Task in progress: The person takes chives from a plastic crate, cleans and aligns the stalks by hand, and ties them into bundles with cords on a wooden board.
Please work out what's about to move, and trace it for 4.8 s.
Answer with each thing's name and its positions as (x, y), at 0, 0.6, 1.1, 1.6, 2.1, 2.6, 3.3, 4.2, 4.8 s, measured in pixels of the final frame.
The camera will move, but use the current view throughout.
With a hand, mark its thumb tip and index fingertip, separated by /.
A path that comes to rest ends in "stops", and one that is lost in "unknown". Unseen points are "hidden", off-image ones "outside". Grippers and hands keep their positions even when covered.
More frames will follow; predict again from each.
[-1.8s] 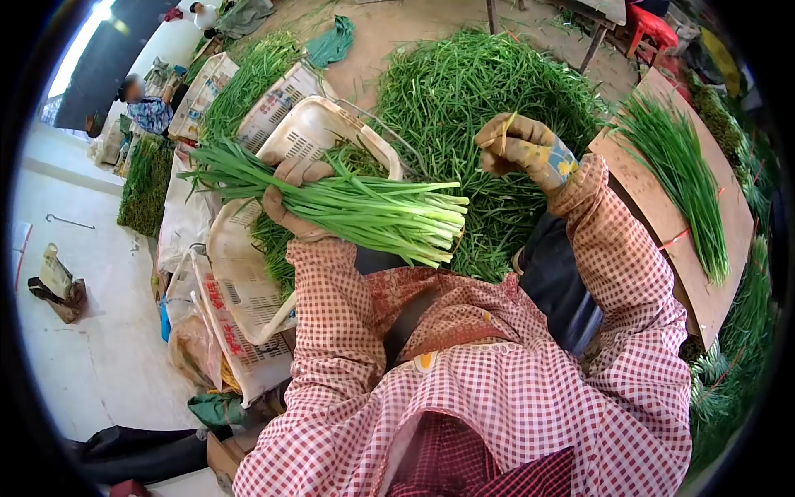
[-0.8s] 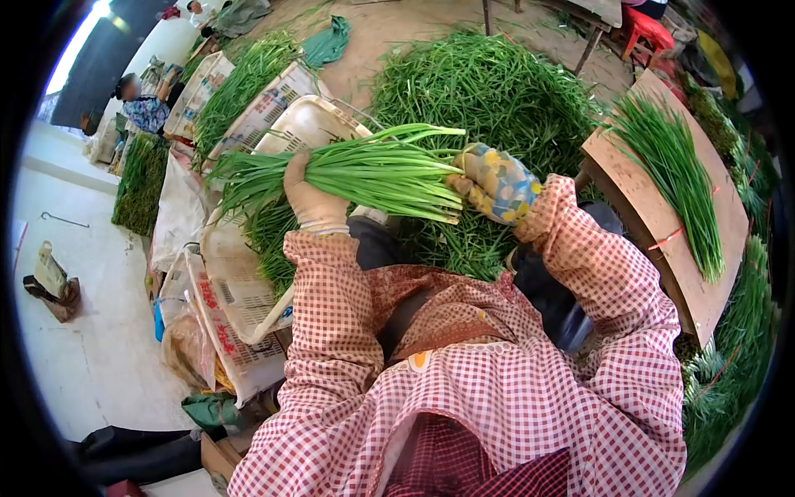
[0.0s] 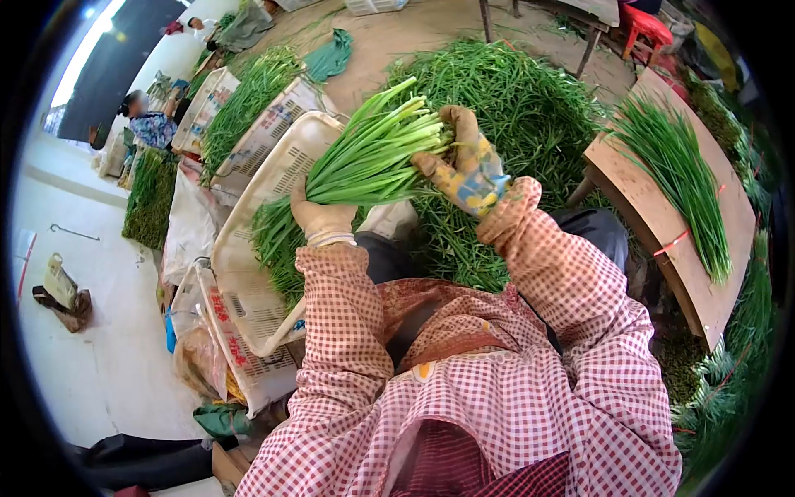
bunch of chives: (360, 162) (322, 165) (332, 191) (303, 220) (306, 226) (306, 209) (450, 52) (448, 161) (443, 157)
left hand: (300, 176)/(318, 154) (259, 165)/(272, 150) (275, 159)/(286, 153) (279, 200)/(288, 193) (279, 218)/(289, 204) (296, 198)/(301, 184) (375, 121)/(381, 111) (461, 197)/(476, 185) (450, 209)/(459, 185)
right hand: (417, 158)/(438, 116) (498, 170)/(500, 148) (440, 158)/(431, 127) (386, 273)/(373, 196) (393, 265)/(370, 208) (395, 261)/(378, 197) (507, 130)/(488, 118) (482, 247)/(487, 213) (469, 247)/(474, 209)

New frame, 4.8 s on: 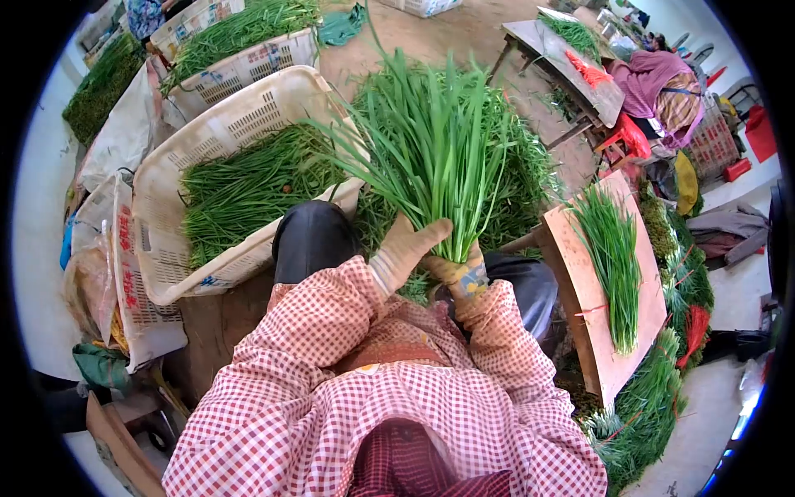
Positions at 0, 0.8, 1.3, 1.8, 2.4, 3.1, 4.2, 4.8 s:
bunch of chives: (441, 168) (442, 177) (569, 265) (606, 264) (611, 256) (613, 239) (611, 243) (613, 259)
left hand: (445, 217)/(447, 199) (460, 299)/(464, 283) (558, 192)/(571, 200) (595, 157)/(584, 144) (611, 317)/(638, 301) (605, 301)/(631, 281) (623, 282)/(629, 267) (617, 219)/(616, 215)
right hand: (423, 257)/(439, 224) (450, 264)/(479, 230) (574, 351)/(595, 314) (621, 335)/(634, 319) (617, 340)/(634, 318) (614, 323)/(641, 295) (616, 323)/(635, 295) (615, 323)/(635, 297)

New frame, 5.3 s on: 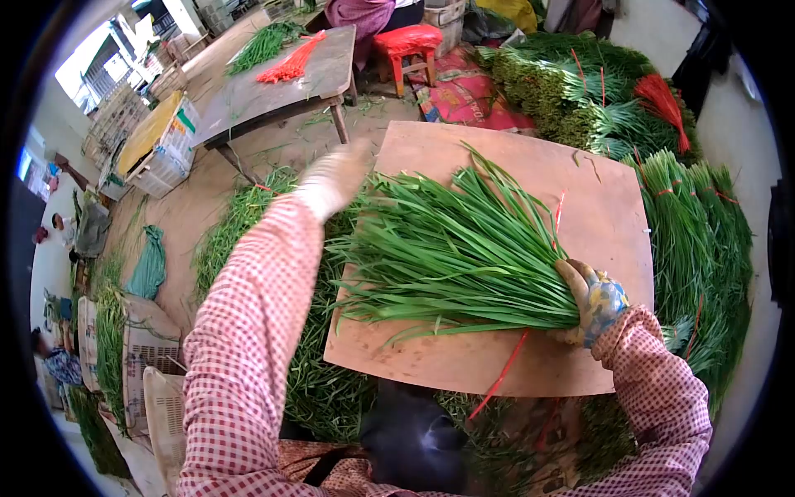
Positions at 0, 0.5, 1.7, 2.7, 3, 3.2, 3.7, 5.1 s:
bunch of chives: hidden hidden hidden hidden hidden hidden (217, 470) (200, 477)
left hand: (349, 171)/(352, 154) (305, 215)/(301, 211) outside outside (216, 496)/outside (217, 477)/(222, 479) (224, 485)/(230, 485) (194, 481)/(190, 471)
right hand: (561, 334)/(562, 263) (559, 333)/(561, 262) (222, 453)/(215, 438) (242, 475)/(225, 465) (236, 472)/(226, 467) (240, 480)/(232, 474) (225, 466)/(206, 459) (200, 484)/(179, 478)

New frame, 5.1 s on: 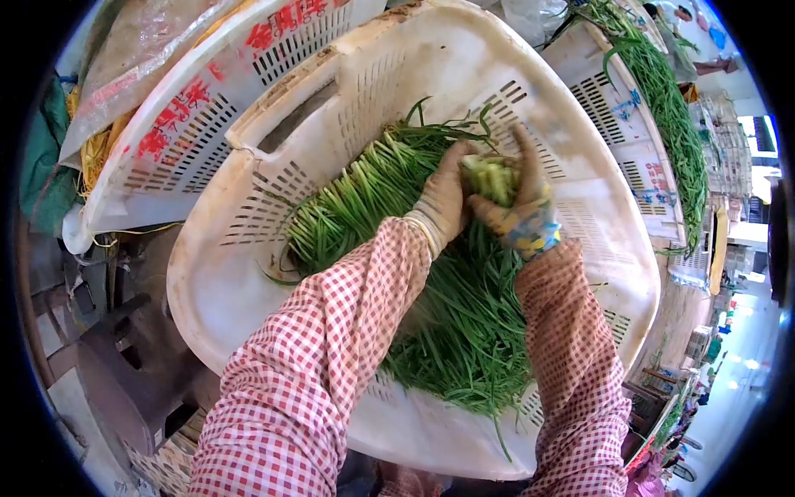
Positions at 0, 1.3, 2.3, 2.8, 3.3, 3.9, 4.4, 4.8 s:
bunch of chives: (484, 217) (684, 467) outside hidden hidden hidden outside hidden
left hand: (464, 141)/(490, 149) (552, 364)/(525, 347) outside outside outside outside outside outside

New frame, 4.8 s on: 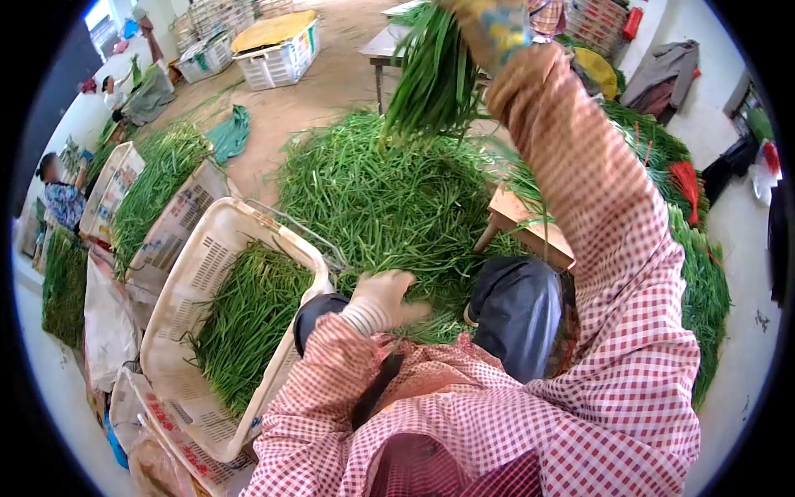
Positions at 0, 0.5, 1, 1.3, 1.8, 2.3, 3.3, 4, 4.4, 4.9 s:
bunch of chives: (437, 68) (374, 278) (383, 347) (404, 353) (386, 342) (391, 341) (404, 345) (401, 339) (412, 335) (378, 347)
left hand: (420, 307)/(412, 274) (373, 260)/(398, 246) (396, 386)/(395, 322) (416, 400)/(415, 345) (403, 387)/(396, 348) (415, 383)/(401, 347) (427, 382)/(393, 340) (415, 373)/(394, 340) (414, 375)/(401, 336) (385, 399)/(384, 368)
right hand: outside (419, 338)/(381, 323) (465, 252)/(414, 241) (424, 240)/(420, 253) (511, 176)/(501, 177) (435, 258)/(437, 258) (447, 313)/(426, 315) (416, 295)/(409, 295) (389, 276)/(384, 283) (410, 213)/(407, 216)

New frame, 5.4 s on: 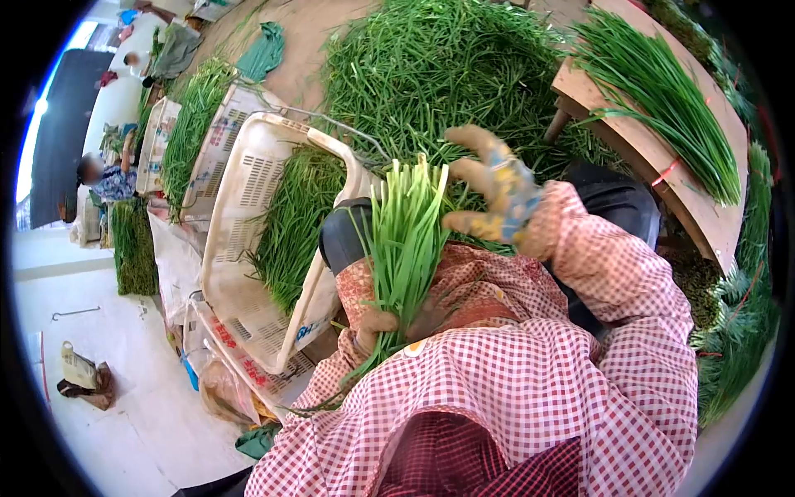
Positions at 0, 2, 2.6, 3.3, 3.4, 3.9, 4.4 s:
bunch of chives: (404, 255) (401, 262) (441, 257) (474, 243) (470, 197) (451, 78) (430, 123)
left hand: (383, 321)/(412, 274) (389, 333)/(411, 285) (446, 333)/(462, 277) (459, 316)/(479, 234) (432, 266)/(405, 145) (402, 268)/(406, 236) (511, 284)/(527, 247)
right hand: (455, 208)/(456, 169) (461, 176)/(434, 140) (492, 184)/(444, 119) (536, 123)/(526, 119) (597, 27)/(579, 37) outside (435, 18)/(444, 21)

